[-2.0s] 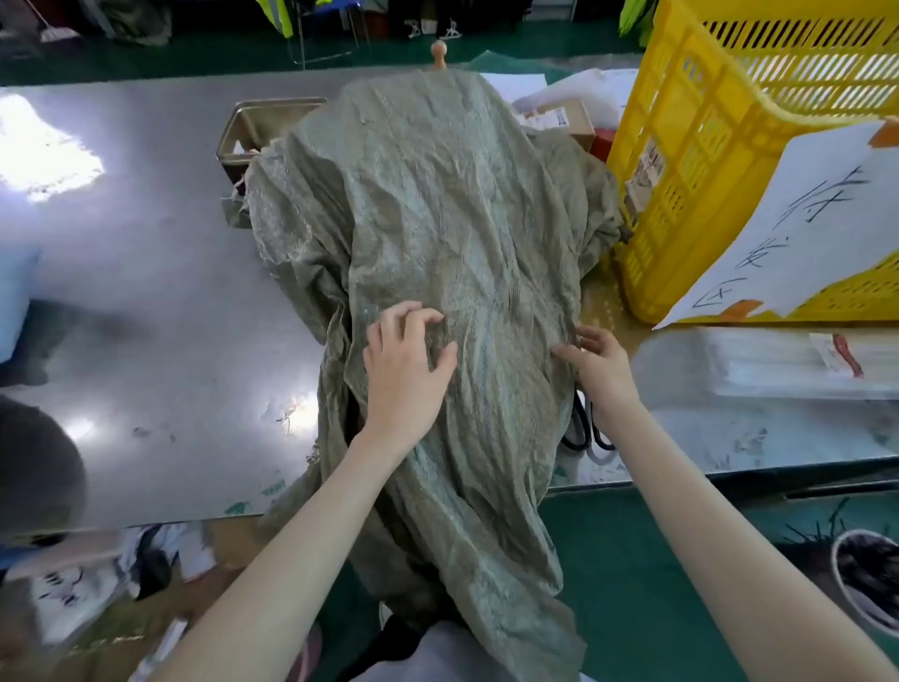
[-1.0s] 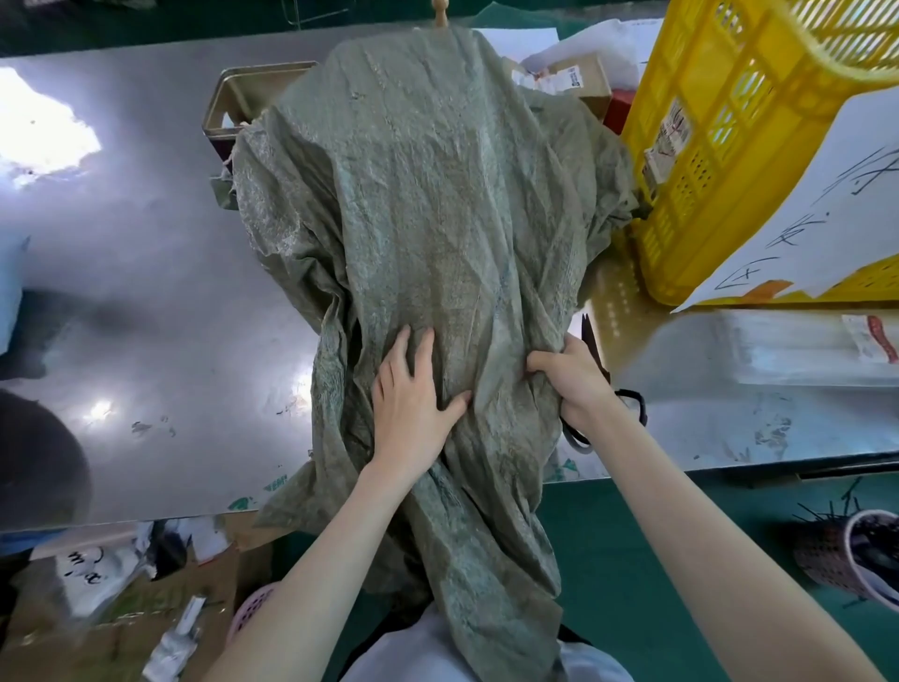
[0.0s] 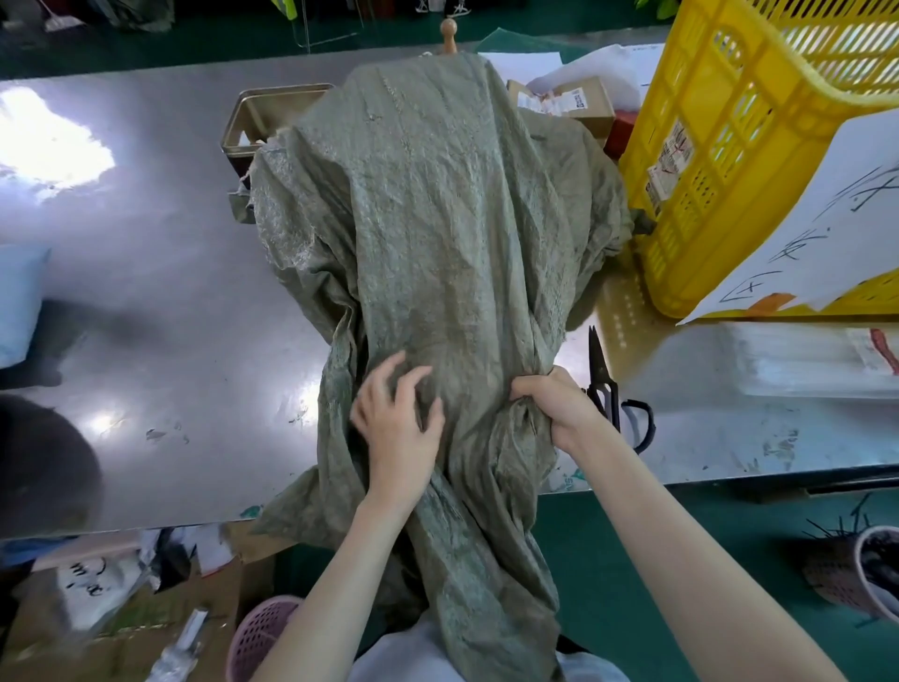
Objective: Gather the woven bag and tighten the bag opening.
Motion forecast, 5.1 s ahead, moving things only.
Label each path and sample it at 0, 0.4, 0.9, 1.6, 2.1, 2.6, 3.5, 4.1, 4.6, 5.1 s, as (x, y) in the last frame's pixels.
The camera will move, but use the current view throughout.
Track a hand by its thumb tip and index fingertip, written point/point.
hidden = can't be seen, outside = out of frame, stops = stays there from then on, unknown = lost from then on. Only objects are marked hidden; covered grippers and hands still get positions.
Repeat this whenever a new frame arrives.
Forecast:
gray-green woven bag: (442, 274) (439, 277) (441, 276) (446, 276) (443, 275) (435, 278) (440, 276) (443, 271) (454, 264) (439, 255)
left hand: (438, 401)/(427, 369) (417, 380)/(389, 349) (459, 422)/(461, 394) (413, 357)/(390, 368) (460, 414)/(448, 401) (480, 461)/(466, 459) (434, 462)/(421, 440) (442, 458)/(437, 443) (499, 345)/(506, 357) (482, 342)/(482, 333)
right hand: (509, 400)/(496, 382) (475, 373)/(475, 379) (462, 368)/(455, 367) (481, 361)/(467, 369) (458, 373)/(453, 361) (432, 405)/(438, 386) (459, 391)/(450, 376) (465, 374)/(474, 359) (472, 413)/(509, 370) (439, 456)/(470, 391)

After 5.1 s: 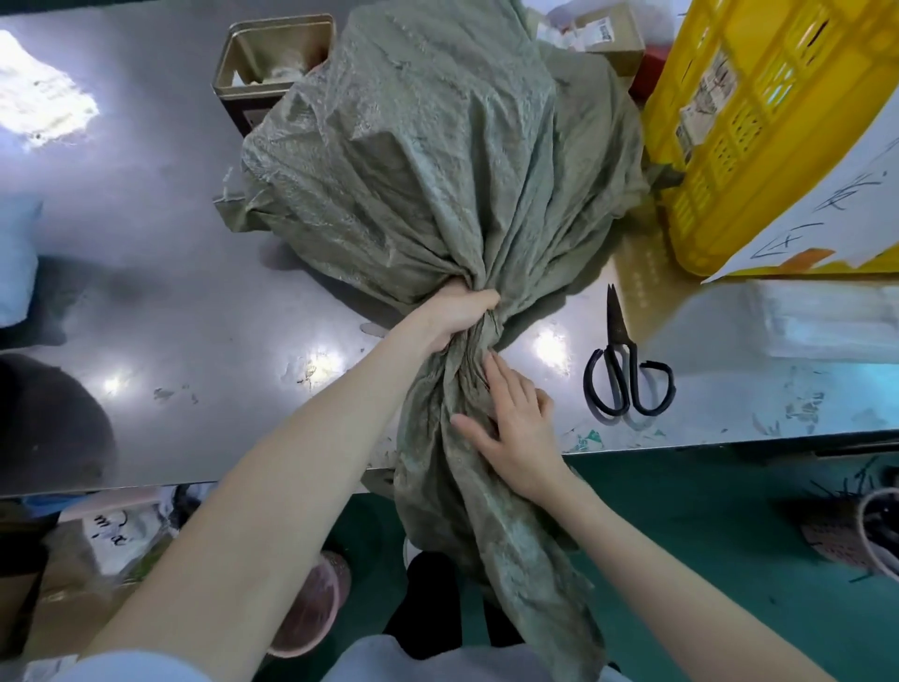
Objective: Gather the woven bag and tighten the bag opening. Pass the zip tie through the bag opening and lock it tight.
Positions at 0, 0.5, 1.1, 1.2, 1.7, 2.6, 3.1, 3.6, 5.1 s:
gray-green woven bag: (452, 204) (447, 187) (447, 175) (447, 171) (448, 188) (437, 206) (436, 210) (452, 213) (455, 218)
clear pack of zip ties: (843, 319) (843, 319) (843, 319) (843, 319) (843, 319) (843, 319) (843, 319) (843, 319) outside
left hand: (497, 299)/(496, 290) (469, 255)/(473, 264) (472, 244)/(469, 247) (477, 234)/(474, 247) (498, 271)/(487, 278) (465, 296)/(461, 301) (462, 304)/(457, 313) (494, 310)/(480, 297) (478, 304)/(450, 294)
right hand: (453, 416)/(485, 350) (448, 416)/(462, 378) (456, 396)/(457, 363) (440, 398)/(458, 364) (465, 413)/(500, 391) (483, 491)/(494, 418) (465, 496)/(502, 411) (618, 369)/(611, 361) (655, 328)/(654, 325)

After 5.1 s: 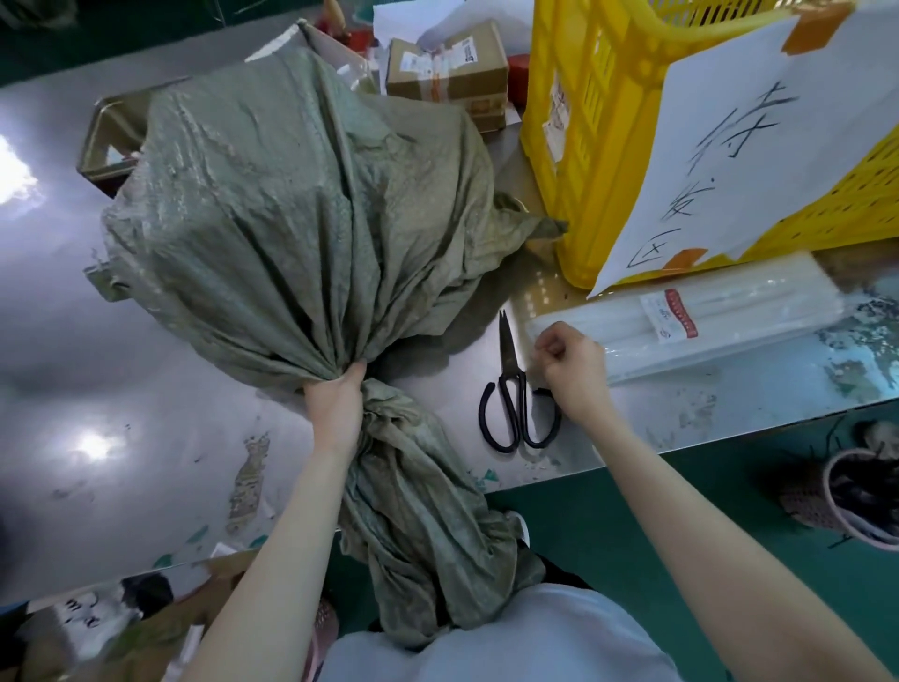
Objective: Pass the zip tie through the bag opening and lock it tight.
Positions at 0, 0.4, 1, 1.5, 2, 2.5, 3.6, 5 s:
clear pack of zip ties: (685, 318) (676, 317) (684, 316) (683, 316) (688, 313) (721, 309) (718, 310) (713, 312)
right hand: (542, 354)/(539, 352) (552, 342)/(547, 334) (543, 354)/(546, 336) (565, 341)/(561, 343) (567, 340)/(568, 338) (582, 342)/(581, 337) (558, 333)/(560, 334) (547, 309)/(543, 307)

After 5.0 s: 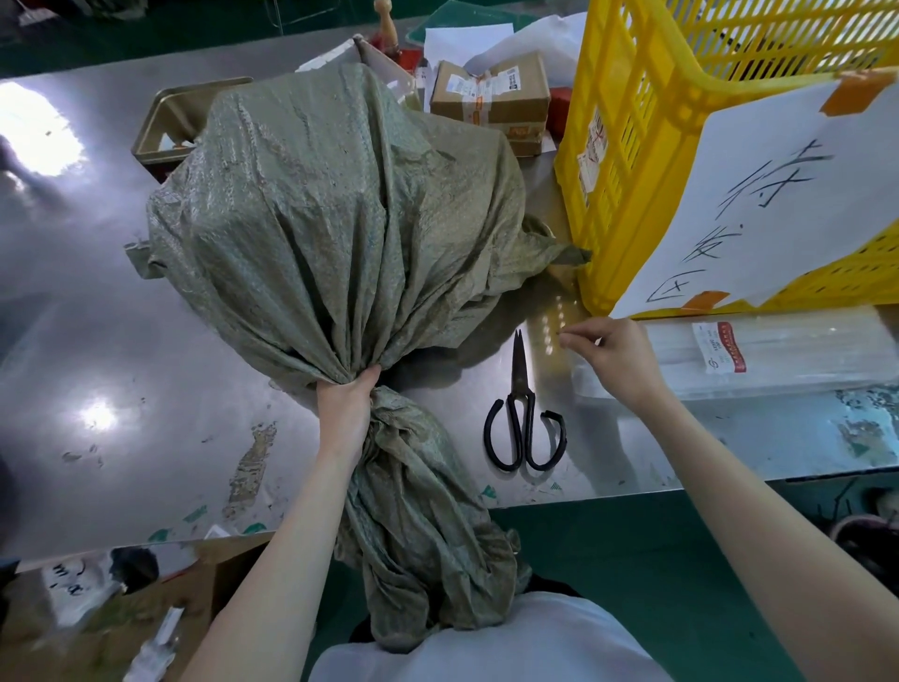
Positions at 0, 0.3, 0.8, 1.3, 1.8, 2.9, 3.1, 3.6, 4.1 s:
white zip tie: hidden hidden hidden (558, 371) (538, 373) (486, 340) (490, 360) (485, 364) (479, 384)
white zip tie: hidden hidden hidden hidden (514, 374) (410, 384) stops
left hand: (378, 362)/(357, 348) (375, 364)/(354, 348) (380, 362)/(359, 349) (377, 363)/(356, 347) (377, 363)/(355, 349) (378, 365)/(351, 352) (384, 371)/(364, 351) (387, 372)/(374, 359) (383, 376)/(385, 372)
right hand: (564, 333)/(560, 331) (581, 336)/(575, 342) (575, 324)/(589, 332) (593, 307)/(589, 323) (543, 335)/(540, 339) (461, 335)/(465, 339) (467, 354)/(475, 363) (454, 360)/(443, 356) (456, 382)/(445, 401)

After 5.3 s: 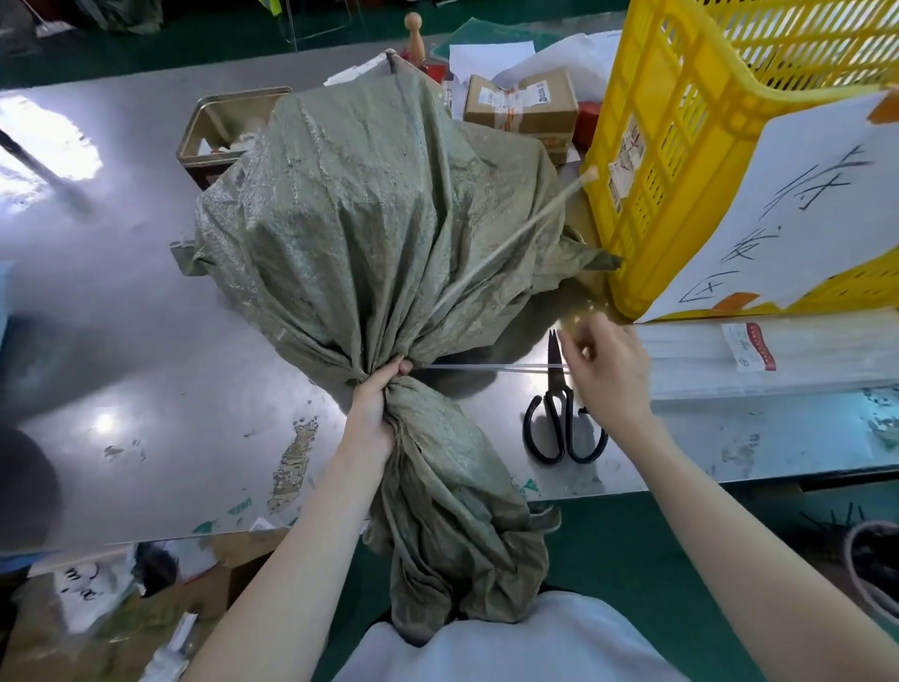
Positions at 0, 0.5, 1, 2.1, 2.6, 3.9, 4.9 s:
gray-green woven bag: (382, 278) (382, 280) (382, 280) (384, 281) (390, 284) (363, 279) (375, 283)
white zip tie: (492, 259) (512, 282) (515, 280) (509, 294) (511, 308) (465, 361) (441, 370)
white zip tie: (513, 367) (515, 359) (534, 363) hidden hidden hidden hidden
left hand: (403, 358)/(406, 367) (405, 360)/(406, 367) (408, 359)/(404, 363) (410, 360)/(407, 371) (416, 370)/(411, 378) (385, 374)/(339, 368) (341, 422)/(360, 429)
right hand: (565, 331)/(582, 345) (547, 359)/(540, 358) (550, 379)/(547, 350) (604, 375)/(598, 367) (496, 297)/(500, 321) (459, 358)/(449, 364) (470, 350)/(449, 359)

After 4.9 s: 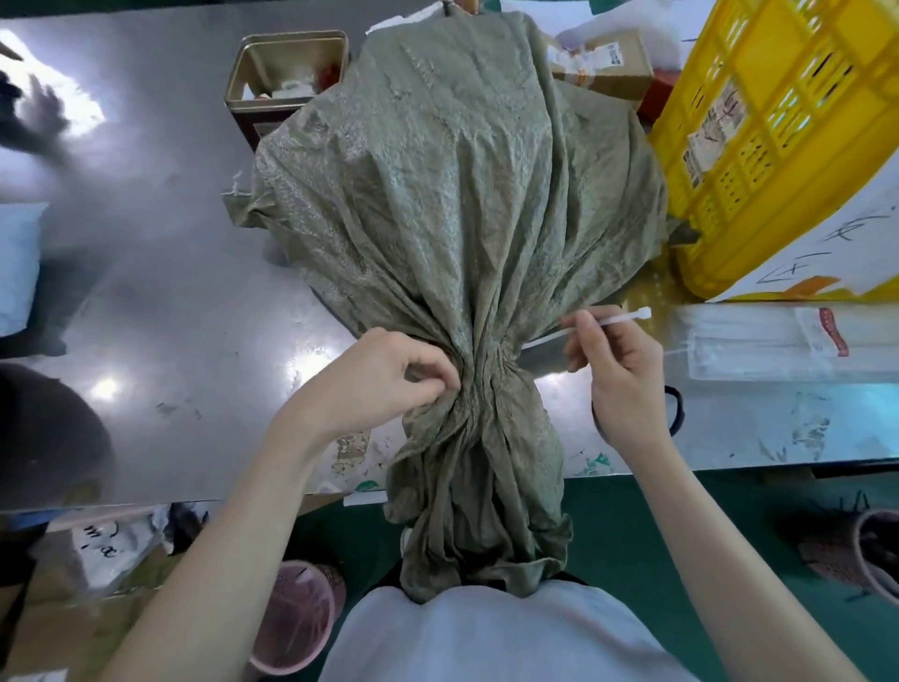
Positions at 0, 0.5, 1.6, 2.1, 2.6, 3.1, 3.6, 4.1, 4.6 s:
white zip tie: (555, 335) (555, 343) (543, 342) (507, 329) (506, 333) (501, 339) (507, 337) (522, 341) (493, 330)
left hand: (444, 384)/(464, 391) (470, 363)/(488, 378) (476, 334)/(486, 339) (470, 333)/(456, 322) (470, 331)/(447, 321) (478, 337)/(453, 326) (488, 333)/(484, 324) (531, 344)/(523, 339) (454, 350)/(452, 350)
right hand: (582, 316)/(564, 324) (595, 331)/(579, 344) (569, 329)/(554, 323) (533, 336)/(527, 335) (535, 335)/(529, 341) (516, 340)/(514, 347) (527, 329)/(529, 355) (543, 324)/(538, 353) (601, 286)/(604, 306)

